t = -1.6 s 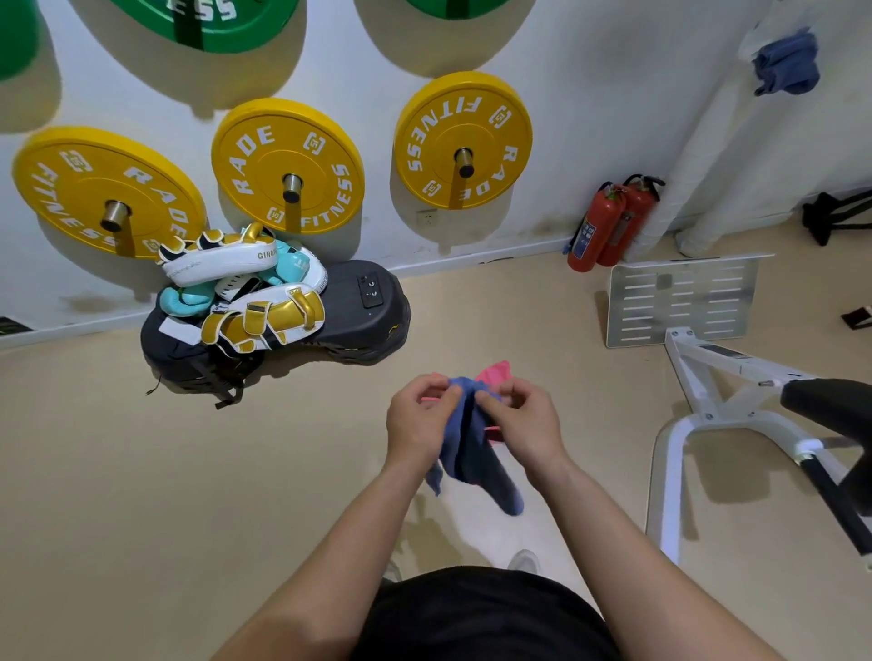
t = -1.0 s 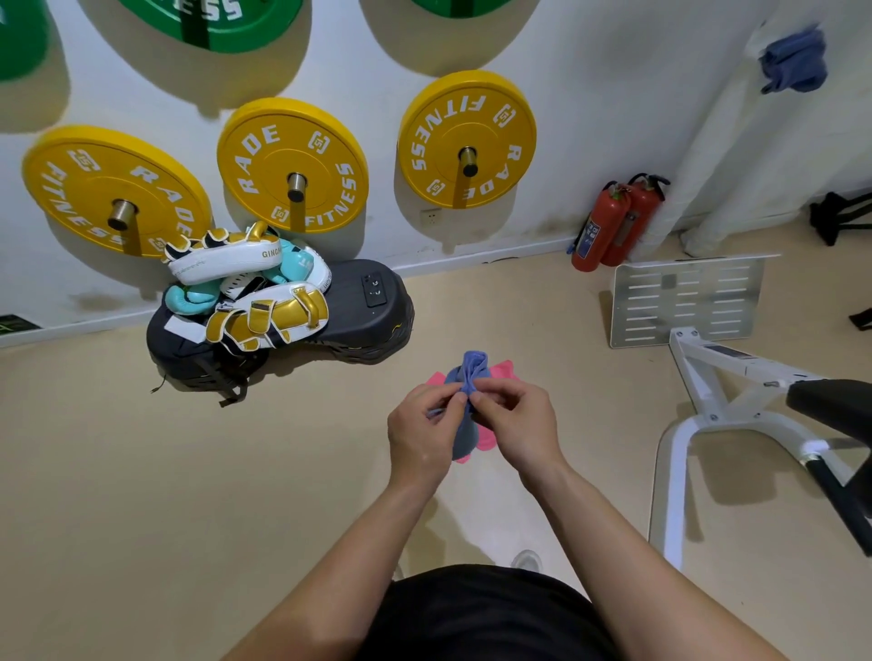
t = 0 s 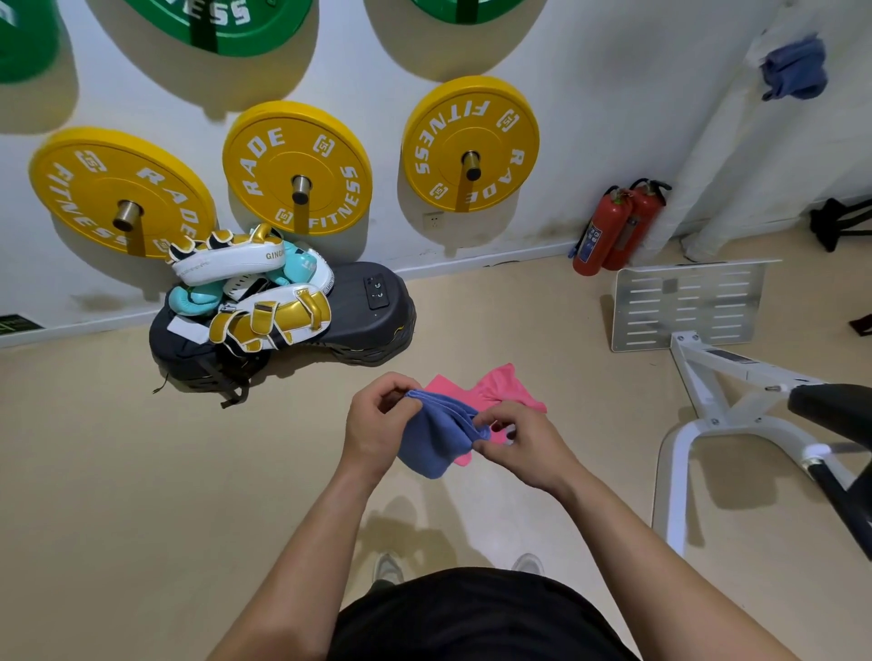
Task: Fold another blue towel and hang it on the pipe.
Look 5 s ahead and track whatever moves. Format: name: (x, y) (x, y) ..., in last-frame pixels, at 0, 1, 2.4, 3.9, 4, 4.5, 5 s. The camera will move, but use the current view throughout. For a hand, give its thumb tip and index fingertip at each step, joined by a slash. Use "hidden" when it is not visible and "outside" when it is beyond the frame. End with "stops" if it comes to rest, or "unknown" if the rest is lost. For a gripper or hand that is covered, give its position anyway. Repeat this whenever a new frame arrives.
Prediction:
blue towel: (439, 431) (450, 388) (449, 377) (457, 410) (454, 410) (455, 391) (446, 420)
left hand: (414, 402)/(421, 398) (431, 358)/(439, 350) (358, 361)/(347, 378) (445, 372)/(453, 375) (440, 369)/(447, 374) (462, 394)/(454, 372) (417, 394)/(433, 381)
right hand: (474, 445)/(472, 432) (473, 402)/(470, 363) (551, 313)/(549, 332) (464, 383)/(467, 388) (465, 384)/(467, 387) (474, 397)/(451, 382) (480, 428)/(479, 417)

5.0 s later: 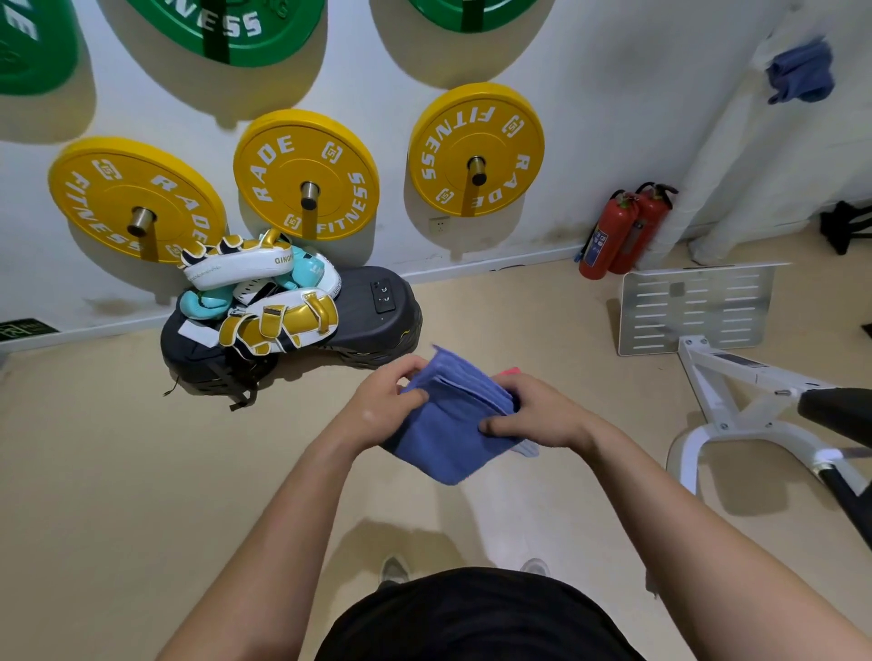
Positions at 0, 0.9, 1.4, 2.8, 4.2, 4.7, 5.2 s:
blue towel: (451, 420) (678, 362) (807, 239) outside outside outside outside
left hand: (423, 395)/(439, 382) (625, 335)/(604, 328) (756, 217)/(740, 214) outside outside outside outside
right hand: (485, 428)/(484, 418) (702, 327)/(703, 353) (828, 236)/(831, 236) outside outside outside outside

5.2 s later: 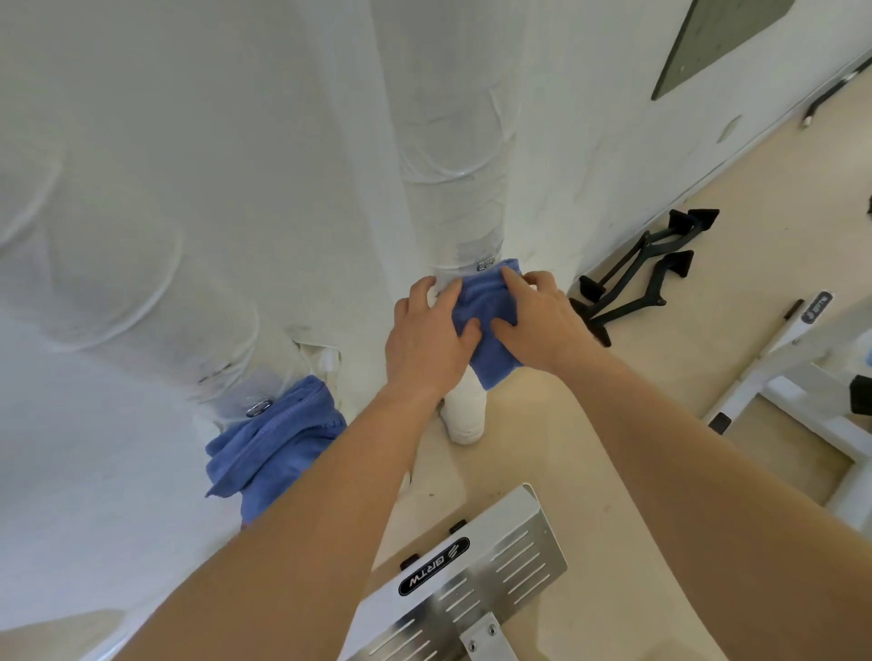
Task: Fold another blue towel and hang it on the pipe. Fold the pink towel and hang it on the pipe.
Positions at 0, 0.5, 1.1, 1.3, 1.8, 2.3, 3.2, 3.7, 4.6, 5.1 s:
blue towel: (488, 316) (466, 359) hidden hidden hidden hidden hidden hidden hidden hidden
left hand: (471, 315)/(458, 278) (296, 518)/(296, 498) unknown
right hand: (496, 316)/(505, 267) (386, 472)/(393, 412) unknown

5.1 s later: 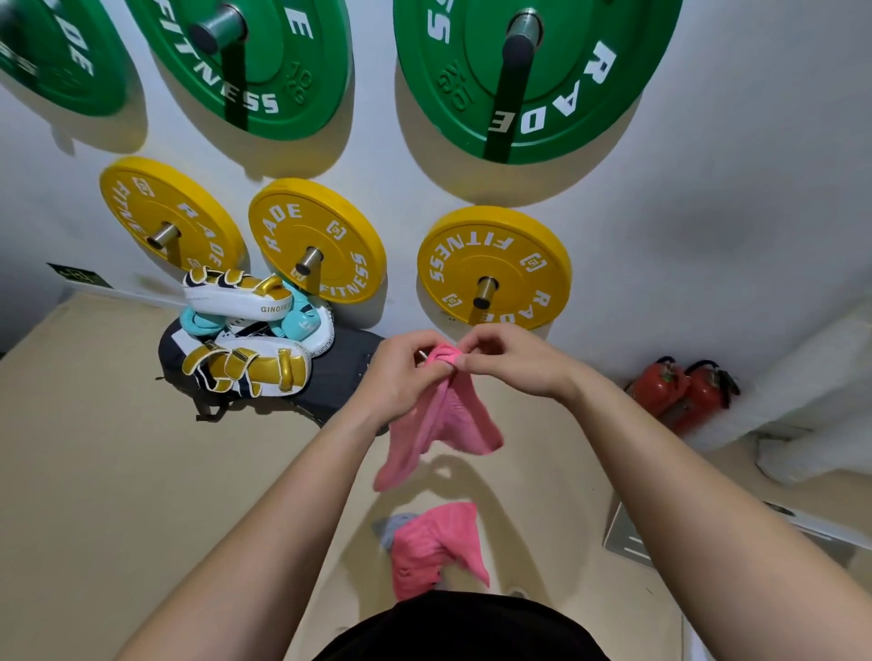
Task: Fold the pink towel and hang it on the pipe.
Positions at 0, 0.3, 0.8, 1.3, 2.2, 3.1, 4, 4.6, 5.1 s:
pink towel: (439, 413) (413, 434) (447, 398) (440, 429) (425, 471) (439, 438) (447, 456) (433, 457) (425, 456)
left hand: (452, 365)/(457, 361) (434, 374)/(425, 370) (393, 379)/(394, 395) (426, 384)/(421, 392) (421, 396)/(425, 396) (368, 388)/(369, 389) (408, 406)/(408, 402) stops
right hand: (450, 365)/(455, 363) (417, 360)/(429, 363) (509, 288)/(506, 292) (435, 378)/(439, 384) (427, 411)/(413, 403) (482, 366)/(475, 354) (425, 405)/(422, 379) (420, 408)/(418, 401) (414, 412)/(413, 404)

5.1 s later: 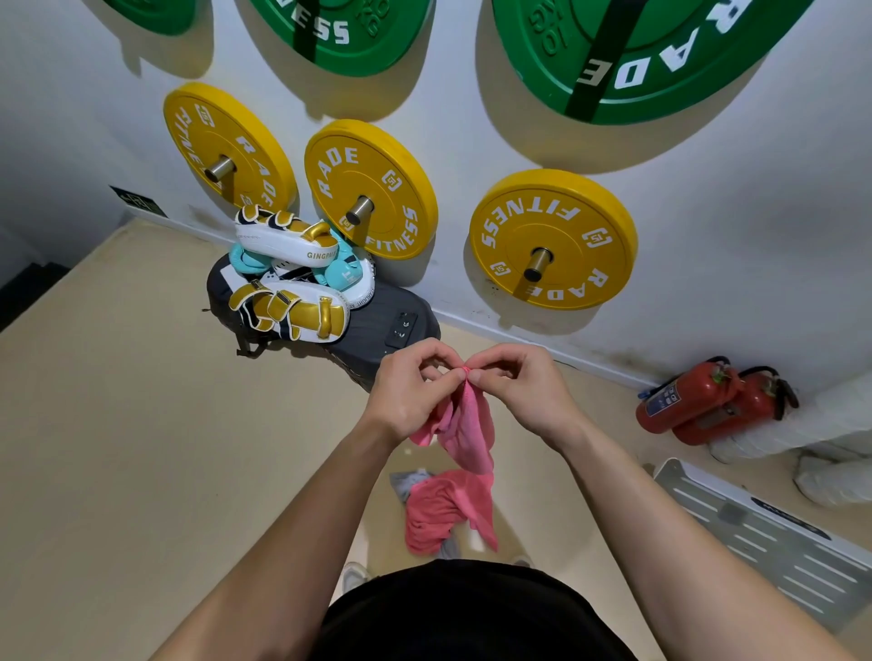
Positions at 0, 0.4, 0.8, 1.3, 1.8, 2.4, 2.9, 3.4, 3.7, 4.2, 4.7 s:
pink towel: (462, 423) (452, 423) (483, 382) (467, 366) (475, 383) (477, 379) (458, 377) (475, 392) (461, 406) (460, 424) (457, 412)
left hand: (462, 374)/(460, 372) (462, 372)/(459, 366) (450, 393)/(450, 383) (426, 378)/(433, 369) (365, 415)/(371, 406) (374, 378)/(371, 373) (362, 331)/(362, 329) (404, 338)/(391, 348) (469, 392)/(461, 396) (454, 406)/(467, 407) (422, 374)/(410, 368)
right hand: (467, 378)/(466, 371) (468, 373)/(469, 366) (478, 315)/(478, 309) (485, 295)/(484, 290) (540, 317)/(538, 313) (554, 323)/(555, 323) (573, 337)/(573, 338) (553, 345)/(549, 351) (470, 391)/(477, 395) (460, 405)/(467, 400) (474, 395)/(469, 392)

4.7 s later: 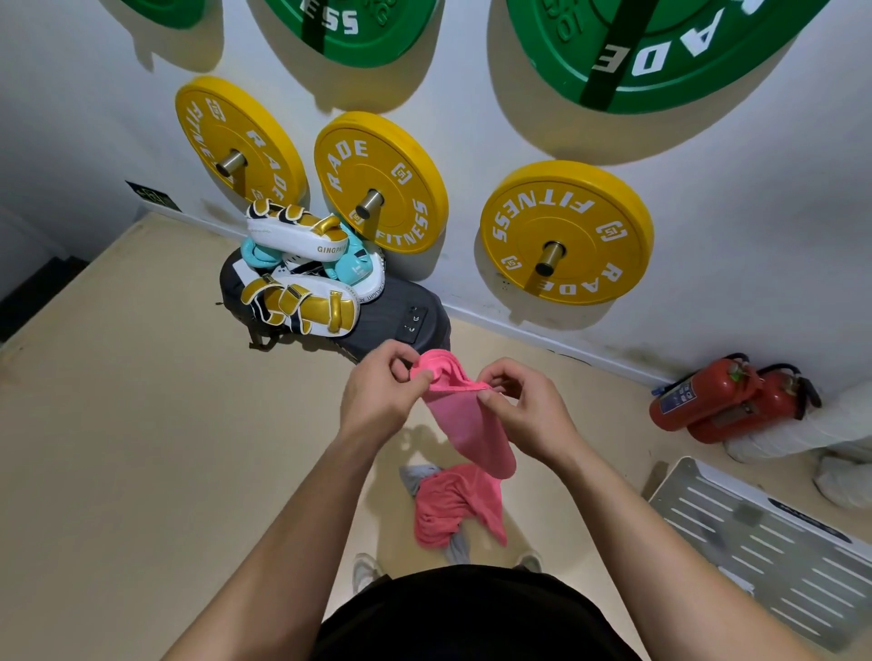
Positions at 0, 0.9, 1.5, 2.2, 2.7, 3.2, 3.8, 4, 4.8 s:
pink towel: (465, 412) (480, 417) (469, 421) (503, 360) (465, 360) (480, 394) (479, 403) (476, 401) (503, 403)
left hand: (430, 372)/(418, 365) (437, 433)/(438, 411) (464, 381)/(454, 391) (458, 438)/(442, 435) (350, 349)/(365, 345) (408, 354)/(398, 368) (476, 374)/(479, 365) (471, 377)/(480, 370) (474, 391)/(462, 387)
right hand: (483, 394)/(478, 392) (510, 379)/(509, 379) (507, 408)/(490, 392) (522, 239)/(528, 257) (575, 299)/(583, 312) (566, 351)/(571, 361) (491, 373)/(491, 372) (486, 376)/(477, 376) (514, 376)/(509, 365)

